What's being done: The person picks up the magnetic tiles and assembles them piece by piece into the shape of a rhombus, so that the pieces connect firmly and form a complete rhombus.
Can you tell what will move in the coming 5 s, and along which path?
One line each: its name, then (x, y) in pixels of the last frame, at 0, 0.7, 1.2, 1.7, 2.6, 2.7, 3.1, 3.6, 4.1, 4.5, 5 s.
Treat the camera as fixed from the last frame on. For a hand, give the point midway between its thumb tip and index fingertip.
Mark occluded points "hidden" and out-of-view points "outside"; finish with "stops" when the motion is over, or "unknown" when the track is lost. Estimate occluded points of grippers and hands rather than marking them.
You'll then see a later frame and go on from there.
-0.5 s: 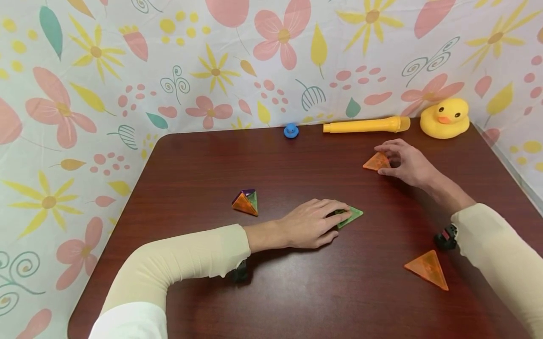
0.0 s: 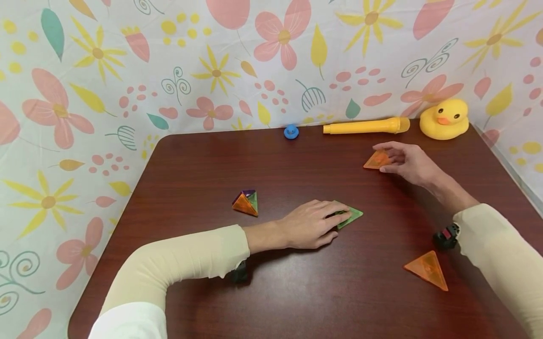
orange triangular magnetic tile: (378, 160) (368, 164) (357, 175) (350, 187) (348, 197) stops
right hand: (386, 158) (378, 157) (369, 177) (362, 190) (359, 201) (359, 201) (358, 200) (358, 201) (357, 200) (365, 201) (389, 216)

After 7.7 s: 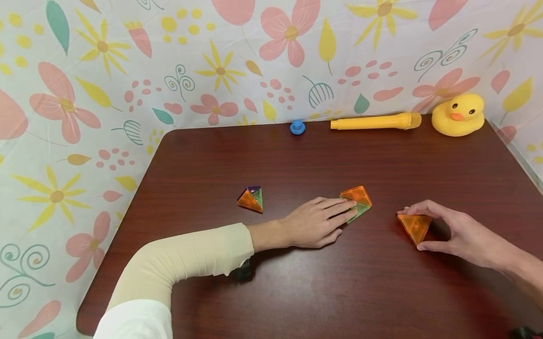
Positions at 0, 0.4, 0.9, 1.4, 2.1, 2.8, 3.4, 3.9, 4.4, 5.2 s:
orange triangular magnetic tile: (415, 226) (410, 221) (398, 221) (384, 221) (369, 219) (363, 218) (362, 216) (362, 216) (361, 213) (360, 212)
right hand: (420, 233) (419, 224) (412, 221) (398, 218) (385, 216) (379, 216) (379, 214) (378, 213) (378, 209) (376, 208)

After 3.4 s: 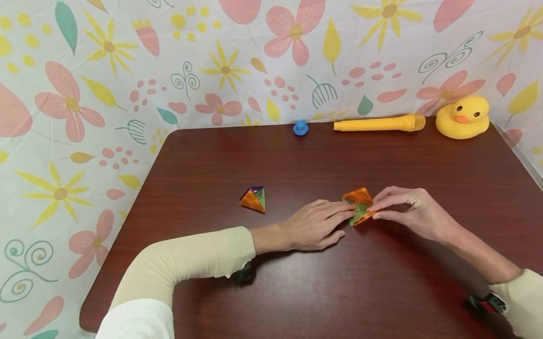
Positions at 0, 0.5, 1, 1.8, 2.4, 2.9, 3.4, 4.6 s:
right hand: (382, 216) (381, 215) (381, 211) (379, 210) (378, 210) (378, 210) (379, 210) (374, 208)

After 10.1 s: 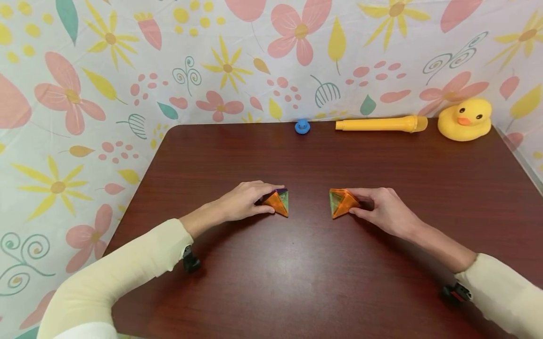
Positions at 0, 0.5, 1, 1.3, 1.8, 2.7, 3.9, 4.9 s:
orange triangular magnetic tile: (342, 192) (333, 191) (328, 192) stops
orange triangular magnetic tile: (345, 204) (336, 203) (330, 204) (326, 205) stops
green triangular magnetic tile: (336, 202) (327, 202) (321, 201) (317, 202) (318, 202) (317, 203) (316, 203) hidden
purple, orange and green tile pyramid: (278, 202) (291, 203) (300, 202) (304, 203) stops
left hand: (289, 200) (301, 200) (311, 201) (314, 200) (311, 200) (306, 200) stops
right hand: (356, 202) (348, 200) (342, 200) (338, 200) (339, 200) (343, 202) stops

